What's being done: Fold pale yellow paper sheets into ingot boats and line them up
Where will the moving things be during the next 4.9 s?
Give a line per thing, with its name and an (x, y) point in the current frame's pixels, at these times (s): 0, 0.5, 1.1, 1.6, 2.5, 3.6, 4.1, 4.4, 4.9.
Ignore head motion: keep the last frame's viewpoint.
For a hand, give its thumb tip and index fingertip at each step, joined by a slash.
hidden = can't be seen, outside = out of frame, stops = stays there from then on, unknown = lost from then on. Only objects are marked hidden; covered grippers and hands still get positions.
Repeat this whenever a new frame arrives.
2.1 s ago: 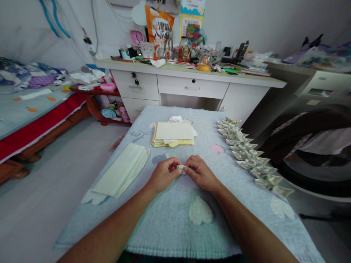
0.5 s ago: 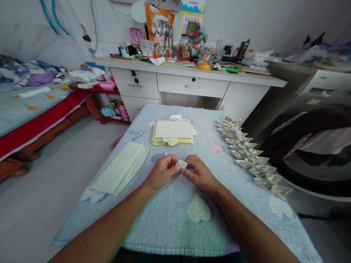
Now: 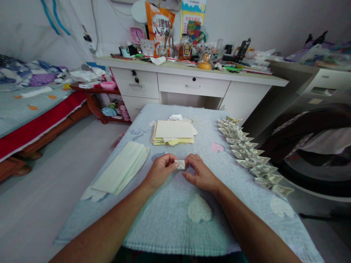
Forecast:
small folded pale yellow paper boat: (180, 164) (182, 164) (180, 167) (181, 171) (181, 172) (180, 170) stops
left hand: (179, 164)/(177, 164) (183, 168)/(181, 165) (175, 169)/(180, 168) (175, 171)/(179, 172) (180, 174)/(180, 173) (178, 171)/(179, 174) stops
right hand: (183, 174)/(184, 170) (183, 166)/(187, 169) (186, 168)/(182, 167) (183, 169)/(183, 172) (182, 174)/(182, 173) (181, 172)/(181, 173) (181, 172)/(181, 172) (180, 170)/(179, 171) (185, 171)/(185, 169)

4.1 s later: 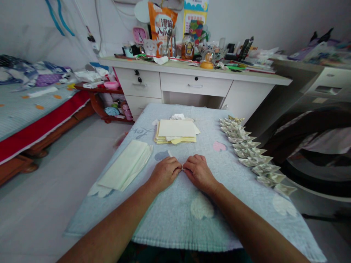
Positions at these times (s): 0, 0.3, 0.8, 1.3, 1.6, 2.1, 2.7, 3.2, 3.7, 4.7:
right hand: (184, 170)/(183, 171) (183, 168)/(182, 169) (188, 169)/(188, 168) (188, 168)/(188, 170) (187, 167)/(186, 169) (197, 167)/(190, 166) (188, 166)/(187, 169) (187, 166)/(187, 168) (187, 165)/(188, 167) (188, 169)/(186, 165)

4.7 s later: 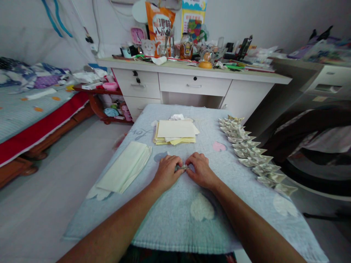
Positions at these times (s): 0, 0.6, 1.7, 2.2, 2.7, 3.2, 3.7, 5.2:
left hand: (183, 170)/(182, 168) (183, 166)/(183, 166) (183, 166)/(182, 166) (182, 168)/(182, 168) (181, 165)/(181, 166) (179, 165)/(180, 168) (182, 167)/(181, 158) (183, 166)/(183, 166)

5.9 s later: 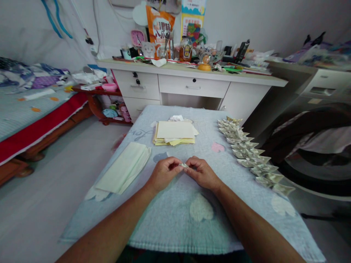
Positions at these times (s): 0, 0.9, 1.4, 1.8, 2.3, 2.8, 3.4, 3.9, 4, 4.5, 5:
right hand: (183, 169)/(185, 173) (183, 168)/(184, 173) (183, 169)/(184, 175) (182, 168)/(185, 177) (184, 168)/(186, 174) (184, 168)/(184, 172) (184, 170)/(183, 166) (187, 167)/(185, 168) (187, 167)/(185, 169) (189, 167)/(187, 169) (193, 166)/(191, 168)

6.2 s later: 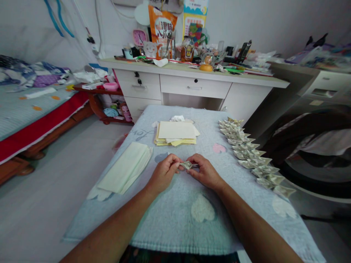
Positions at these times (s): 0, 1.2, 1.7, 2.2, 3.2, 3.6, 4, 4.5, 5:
left hand: (179, 162)/(180, 165) (184, 169)/(182, 165) (184, 169)/(185, 167) (183, 167)/(185, 166) (179, 168)/(183, 167) (181, 167)/(183, 165) (180, 167)/(183, 166) (181, 169)/(184, 169) (181, 170)/(186, 168)

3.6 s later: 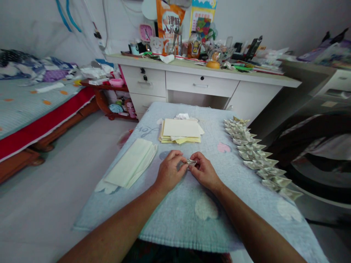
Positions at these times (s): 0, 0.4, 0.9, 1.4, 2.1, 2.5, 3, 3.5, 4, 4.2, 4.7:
left hand: (185, 165)/(187, 163) (184, 165)/(187, 164) (185, 167)/(189, 167) (186, 167)/(190, 166) (186, 168)/(188, 171) (186, 168)/(188, 163) (187, 168)/(190, 161) (187, 166)/(187, 165) (185, 166)/(188, 166) (185, 168)/(188, 167) (189, 168)/(190, 162)

